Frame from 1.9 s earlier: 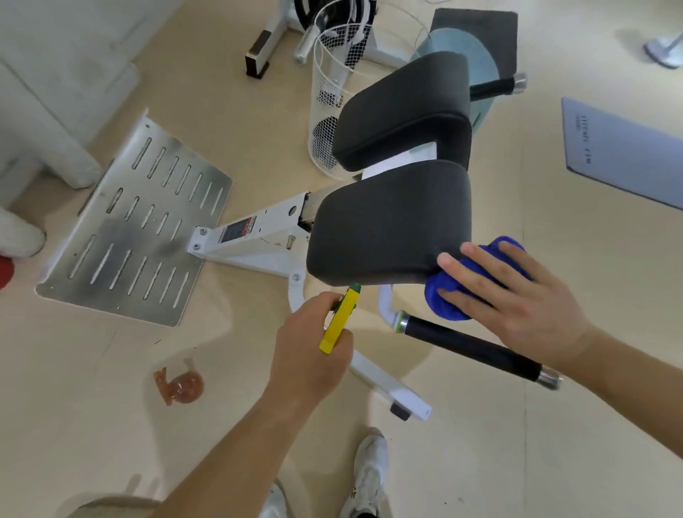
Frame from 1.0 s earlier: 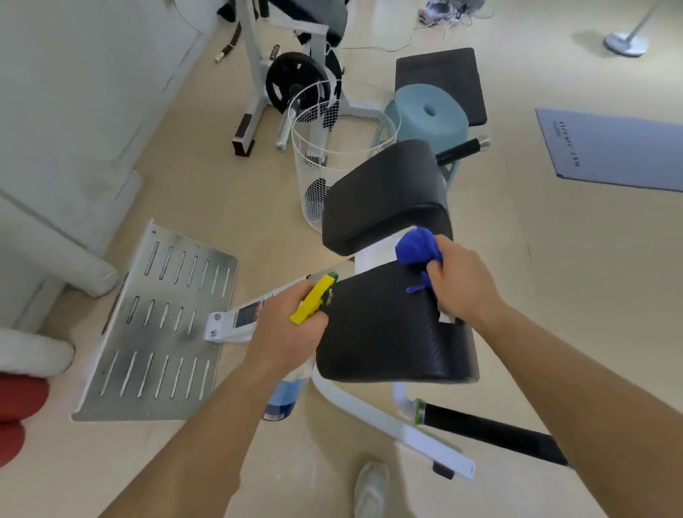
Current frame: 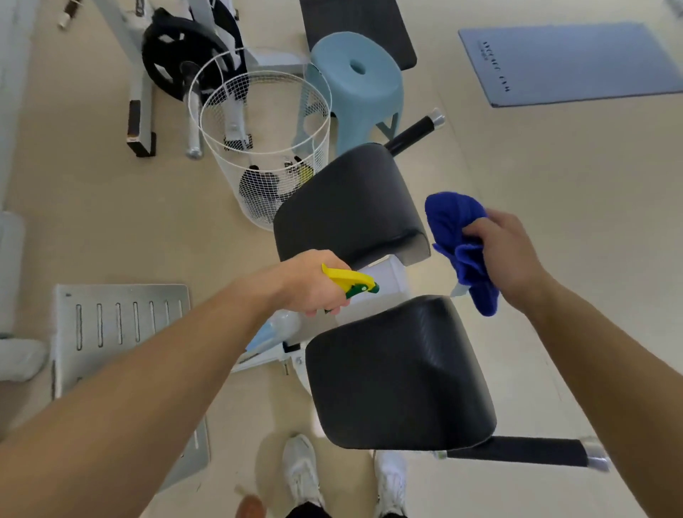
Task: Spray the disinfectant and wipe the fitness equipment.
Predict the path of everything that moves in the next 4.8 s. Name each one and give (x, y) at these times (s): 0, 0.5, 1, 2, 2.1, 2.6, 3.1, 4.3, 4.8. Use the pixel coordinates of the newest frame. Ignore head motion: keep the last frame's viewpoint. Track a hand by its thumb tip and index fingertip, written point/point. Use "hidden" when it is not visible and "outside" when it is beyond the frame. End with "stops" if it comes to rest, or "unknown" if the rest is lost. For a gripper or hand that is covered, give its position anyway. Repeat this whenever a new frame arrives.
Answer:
clear spray bottle with yellow nozzle: (286, 323) (199, 378) (223, 406) (273, 501) outside outside outside (309, 387) (350, 324)
blue cleaning cloth: (461, 246) (346, 306) (334, 319) (276, 351) (284, 356) (303, 407) (308, 364) (384, 330) (497, 268)
left hand: (332, 306)/(341, 309) (241, 342)/(262, 337) (262, 360)/(271, 359) (285, 456)/(294, 451) (287, 480)/(302, 463) (259, 495)/(270, 467) (248, 478)/(260, 453) (314, 326)/(327, 313) (373, 288)/(379, 285)
right hand: (471, 234)/(480, 241) (311, 346)/(311, 337) (331, 328)/(339, 336) (273, 346)/(281, 348) (278, 352)/(287, 352) (327, 446)/(334, 437) (299, 390)/(312, 380) (409, 290)/(396, 305) (519, 234)/(516, 249)

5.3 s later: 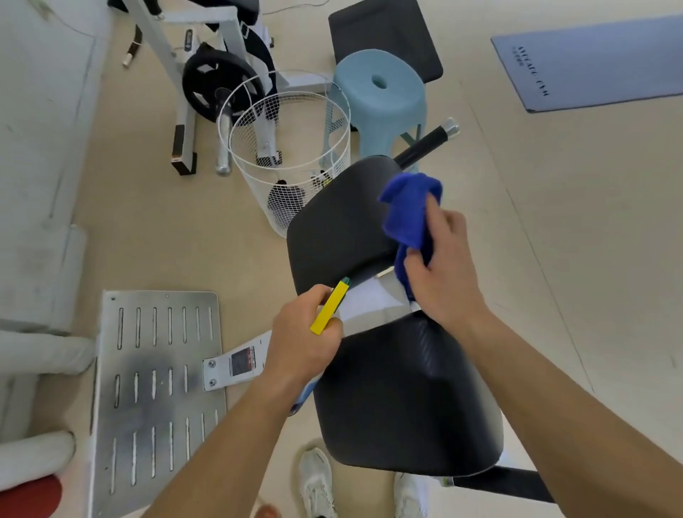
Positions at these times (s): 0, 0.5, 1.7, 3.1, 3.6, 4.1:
clear spray bottle with yellow nozzle: (315, 352) (287, 368) (269, 369) (288, 314) (276, 317) (243, 318)
blue cleaning cloth: (410, 219) (343, 230) (359, 220) (423, 230) (354, 204) (316, 244)
left hand: (339, 314)/(341, 299) (308, 327)/(311, 314) (287, 329)/(294, 322) (310, 271)/(316, 263) (297, 272)/(302, 265) (262, 268)/(267, 263)
right hand: (410, 249)/(415, 203) (370, 224)/(363, 207) (363, 269)/(358, 232) (409, 210)/(444, 181) (327, 229)/(335, 186) (315, 279)/(295, 256)

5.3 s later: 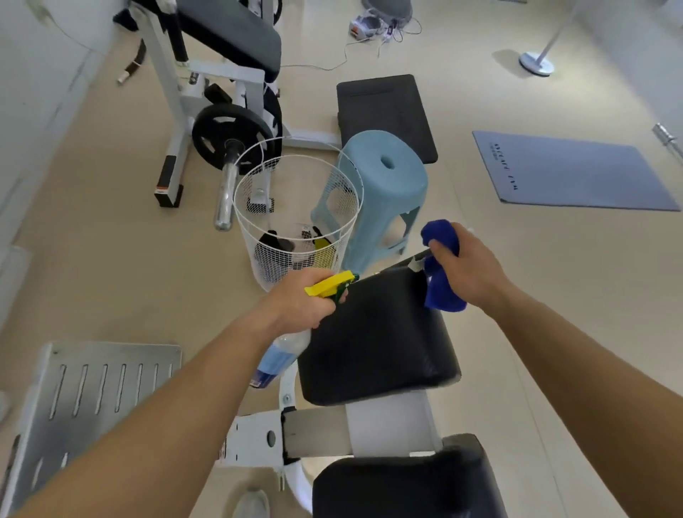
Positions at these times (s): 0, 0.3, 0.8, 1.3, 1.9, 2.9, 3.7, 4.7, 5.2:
clear spray bottle with yellow nozzle: (292, 340) (292, 273) (310, 264) (240, 288) (213, 337) (214, 429) (263, 393) outside outside
blue cleaning cloth: (440, 267) (432, 257) (445, 241) (412, 263) (310, 306) (292, 357) (390, 346) (655, 395) outside
left hand: (326, 307)/(343, 303) (332, 262)/(342, 263) (354, 260)/(347, 263) (283, 284)/(279, 285) (243, 302)/(258, 299) (234, 378)/(248, 374) (299, 343)/(307, 342) (591, 449)/(590, 424) outside
right hand: (433, 240)/(431, 230) (428, 230)/(427, 221) (440, 215)/(437, 210) (385, 246)/(393, 245) (277, 338)/(292, 330) (288, 415)/(302, 394) (382, 409)/(361, 364) outside/(650, 368) outside

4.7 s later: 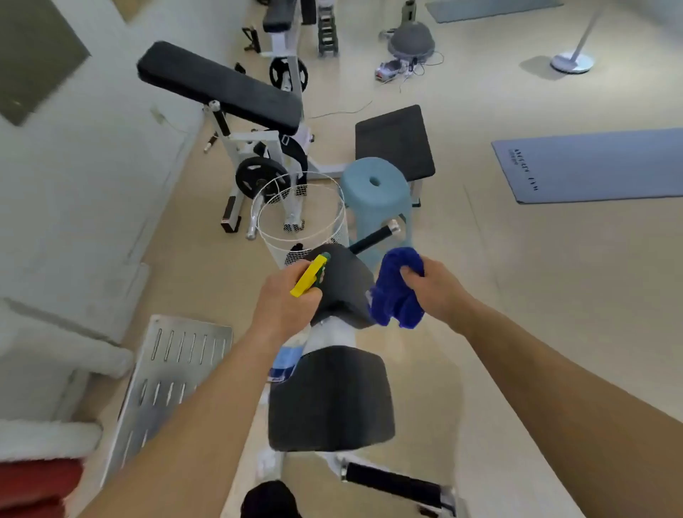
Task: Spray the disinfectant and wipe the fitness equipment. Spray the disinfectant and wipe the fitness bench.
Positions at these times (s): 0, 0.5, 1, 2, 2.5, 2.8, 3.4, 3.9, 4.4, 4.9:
clear spray bottle with yellow nozzle: (293, 336) (454, 312) (492, 208) (457, 16) outside outside outside outside (198, 21) (197, 33)
blue cleaning cloth: (396, 286) (599, 218) (586, 92) outside outside outside outside outside outside (190, 12)
left hand: (311, 290)/(322, 285) (455, 246)/(462, 237) (483, 162)/(484, 157) outside outside outside outside outside (180, 11)/(178, 9) (176, 25)/(175, 24)
right hand: (405, 270)/(399, 274) (609, 164)/(588, 182) (582, 54)/(587, 73) outside outside outside outside outside outside (185, 11)/(181, 9)

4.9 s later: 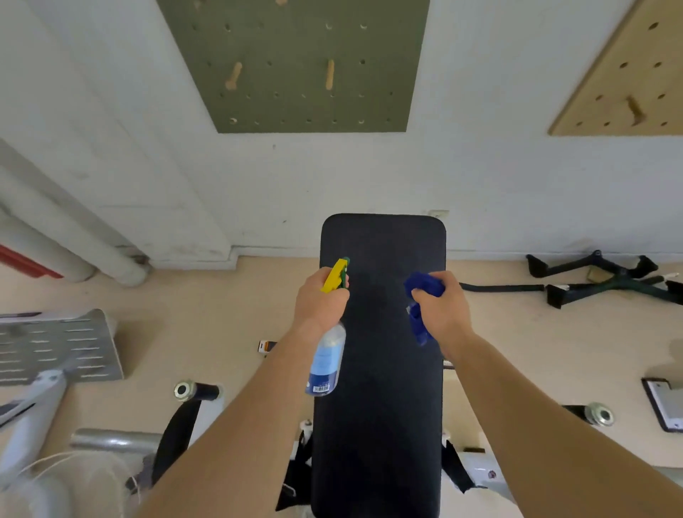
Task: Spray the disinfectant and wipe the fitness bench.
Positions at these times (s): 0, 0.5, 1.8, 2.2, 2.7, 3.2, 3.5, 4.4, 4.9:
clear spray bottle with yellow nozzle: (330, 342) (345, 319) (320, 314) (327, 313) (360, 317) (387, 327) (385, 344) (344, 359) (338, 379)
blue cleaning cloth: (423, 304) (428, 279) (343, 271) (363, 221) (414, 228) (457, 253) (416, 230) (377, 351) (373, 299)
left hand: (341, 292)/(348, 287) (348, 272)/(350, 279) (320, 283)/(327, 276) (329, 282)/(336, 273) (366, 287)/(375, 277) (397, 284)/(400, 286) (394, 299)/(394, 306) (354, 322)/(358, 318) (346, 335)/(348, 333)
right hand: (418, 293)/(421, 283) (430, 257)/(432, 256) (339, 292)/(333, 272) (364, 229)/(367, 217) (413, 237)/(419, 226) (453, 258)/(459, 247) (420, 233)/(427, 213) (389, 359)/(378, 336) (382, 305)/(385, 287)

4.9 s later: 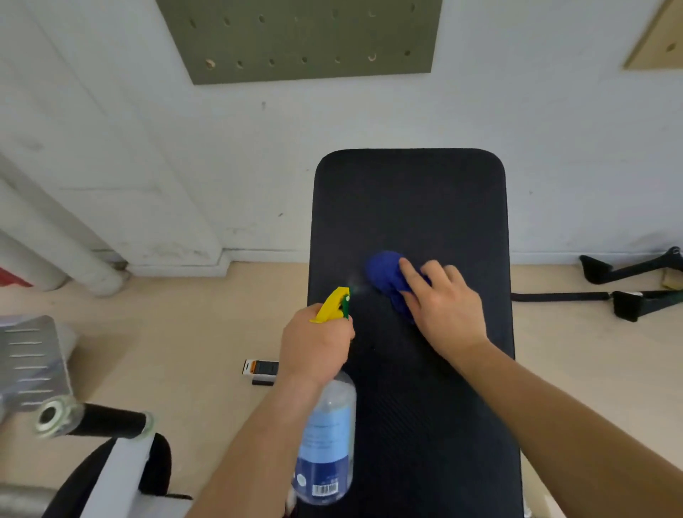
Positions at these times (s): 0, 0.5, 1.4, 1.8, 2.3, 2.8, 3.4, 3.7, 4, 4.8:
clear spray bottle with yellow nozzle: (328, 408) (274, 430) (313, 397) (319, 440) (341, 516) (343, 420) (331, 425) (327, 433) (312, 426) outside
blue cleaning cloth: (392, 279) (339, 317) (423, 234) (491, 278) (489, 334) (416, 358) (448, 326) (420, 348) (397, 289) (404, 456)
left hand: (344, 328)/(349, 327) (297, 364)/(317, 347) (343, 343)/(367, 334) (361, 401)/(383, 392) (381, 497)/(394, 443) (384, 381)/(401, 363) (369, 387)/(390, 370) (359, 393)/(379, 374) (340, 386)/(361, 363) outside
right hand: (406, 289)/(410, 259) (348, 330)/(348, 303) (439, 233)/(440, 212) (512, 275)/(505, 268) (518, 337)/(502, 323) (407, 363)/(402, 339) (468, 338)/(472, 324) (441, 345)/(430, 326) (416, 296)/(411, 281) (425, 470)/(422, 437)

